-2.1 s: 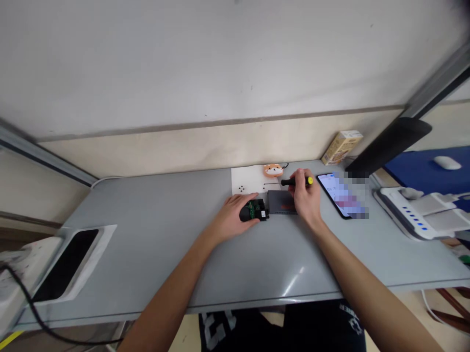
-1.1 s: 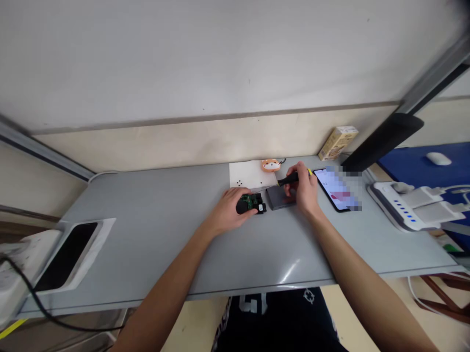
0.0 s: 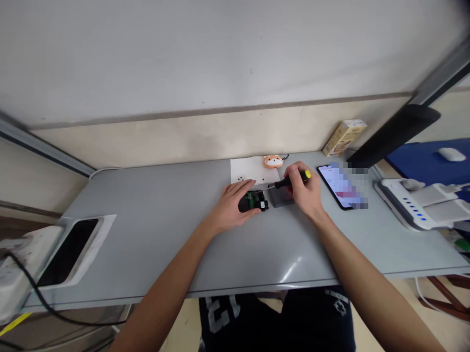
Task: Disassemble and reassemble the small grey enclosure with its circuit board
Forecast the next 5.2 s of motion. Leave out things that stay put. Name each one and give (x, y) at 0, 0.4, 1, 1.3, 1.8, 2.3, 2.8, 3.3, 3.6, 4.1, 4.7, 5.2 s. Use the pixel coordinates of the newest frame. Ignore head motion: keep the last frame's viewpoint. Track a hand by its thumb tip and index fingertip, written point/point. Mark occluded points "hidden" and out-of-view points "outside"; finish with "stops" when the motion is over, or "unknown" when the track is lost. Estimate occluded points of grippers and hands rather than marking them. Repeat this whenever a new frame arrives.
black and yellow screwdriver: (284, 183) (279, 189) (277, 190) (279, 189) (284, 186) (284, 185) (286, 183) (286, 180) (276, 184) stops
left hand: (259, 209)/(258, 184) (259, 212)/(260, 186) (257, 210)/(261, 189) (258, 209)/(259, 194) (252, 200)/(254, 198) (254, 199)/(255, 200) (253, 197)/(255, 198) (258, 204)/(258, 187) (257, 210)/(259, 189) (257, 209)/(259, 191) stops
right hand: (290, 166)/(287, 179) (282, 173)/(282, 185) (278, 176)/(280, 187) (283, 172)/(283, 186) (292, 166)/(287, 181) (292, 166)/(287, 181) (295, 164)/(289, 178) (289, 171)/(290, 171) (276, 177)/(280, 176) (277, 177)/(280, 176) (276, 177)/(280, 177) (273, 180)/(276, 180)

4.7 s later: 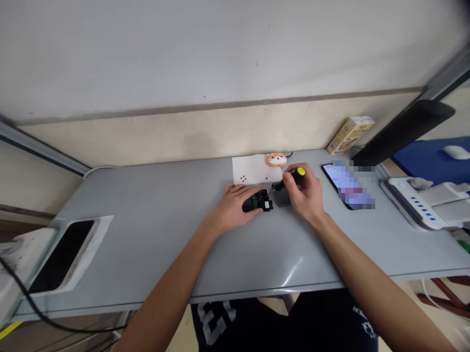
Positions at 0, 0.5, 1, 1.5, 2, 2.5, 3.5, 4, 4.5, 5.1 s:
black and yellow screwdriver: (283, 184) (280, 186) (271, 179) (274, 178) (277, 178) (273, 175) (286, 176) (286, 175) stops
left hand: (260, 209)/(264, 192) (260, 209)/(263, 194) (261, 210)/(261, 203) (261, 209)/(261, 202) (261, 208)/(261, 201) stops
right hand: (283, 176)/(286, 175) (279, 179)/(282, 179) (264, 177)/(269, 178) (266, 174)/(274, 176) (266, 171)/(275, 175) (288, 153)/(275, 161) (291, 151)/(290, 163) (289, 157)/(286, 166) (288, 154)/(290, 164) (301, 145)/(285, 159)

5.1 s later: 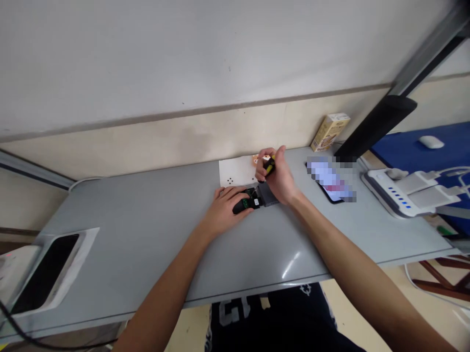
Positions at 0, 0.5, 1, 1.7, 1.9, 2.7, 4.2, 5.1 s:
black and yellow screwdriver: (265, 173) (264, 172) (266, 171) (262, 174) (264, 172) (271, 162) (252, 177) (238, 179)
left hand: (251, 208)/(250, 200) (250, 206)/(250, 199) (251, 206)/(250, 200) (250, 206)/(250, 200) (250, 206)/(251, 200) (235, 192)/(236, 183) (223, 193)/(231, 194) (224, 195)/(233, 196)
right hand: (274, 146)/(264, 160) (273, 146)/(262, 158) (275, 145)/(261, 158) (268, 151)/(261, 164) (261, 159)/(263, 166) (276, 148)/(277, 154) (255, 165)/(256, 166) (232, 172)/(240, 173)

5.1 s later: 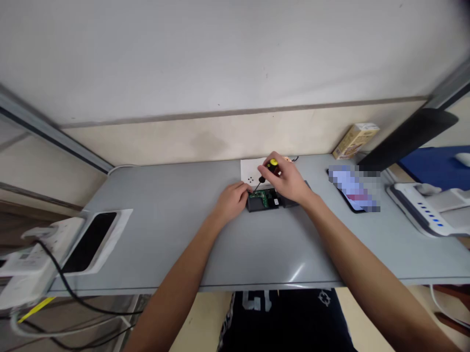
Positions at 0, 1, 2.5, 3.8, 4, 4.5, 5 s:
right hand: (260, 168)/(266, 171) (257, 163)/(265, 169) (273, 148)/(278, 166) (273, 154)/(275, 161) (280, 148)/(274, 159) (278, 147)/(266, 158) (281, 147)/(270, 157)

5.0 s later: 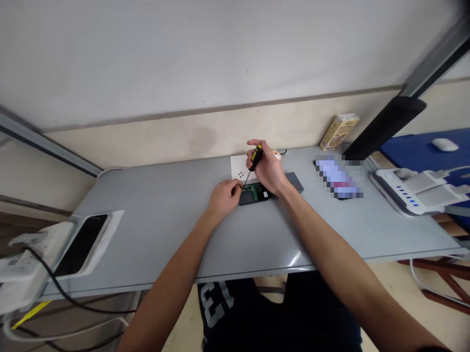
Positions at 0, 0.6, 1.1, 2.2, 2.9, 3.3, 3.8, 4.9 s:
black and yellow screwdriver: (253, 165) (264, 156) (299, 180) (275, 193) (283, 163) (266, 168) (267, 168) (275, 173)
grey enclosure cover: (290, 184) (290, 184) (282, 183) (258, 194) (259, 189) (257, 182) stops
left hand: (238, 188)/(244, 188) (239, 188)/(244, 189) (246, 208)/(247, 186) (252, 212)/(251, 180) (249, 195)/(250, 192) (239, 181)/(247, 189) (228, 177)/(238, 177) (241, 193)/(245, 190)
right hand: (264, 141)/(256, 151) (263, 145)/(254, 144) (290, 196)/(280, 180) (264, 209)/(257, 190) (296, 146)/(285, 159) (273, 159)/(269, 167) (274, 159)/(269, 166) (283, 155)/(277, 168)

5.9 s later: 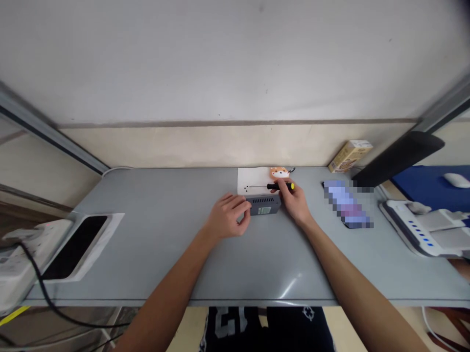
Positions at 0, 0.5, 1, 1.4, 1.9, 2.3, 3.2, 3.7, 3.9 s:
black and yellow screwdriver: (272, 186) (282, 184) (300, 189) (299, 189) (299, 189) (299, 188) (304, 186) (278, 188) (273, 190)
grey enclosure cover: (263, 200) (259, 200) (261, 204) (262, 200) (262, 200) (262, 200) (263, 212) (263, 219) (261, 213)
left hand: (246, 209)/(249, 213) (248, 209)/(255, 205) (264, 207)/(267, 200) (263, 205)/(268, 200) (261, 206)/(269, 204) (262, 208)/(270, 205) (251, 206)/(251, 204) (252, 222)/(254, 197) (250, 209)/(253, 206)
right hand: (280, 179)/(274, 183) (295, 175)/(283, 181) (307, 174)/(303, 185) (306, 173)/(302, 184) (307, 173)/(303, 183) (308, 172)/(304, 182) (311, 172)/(305, 182) (285, 181)/(278, 184) (281, 184)/(275, 187)

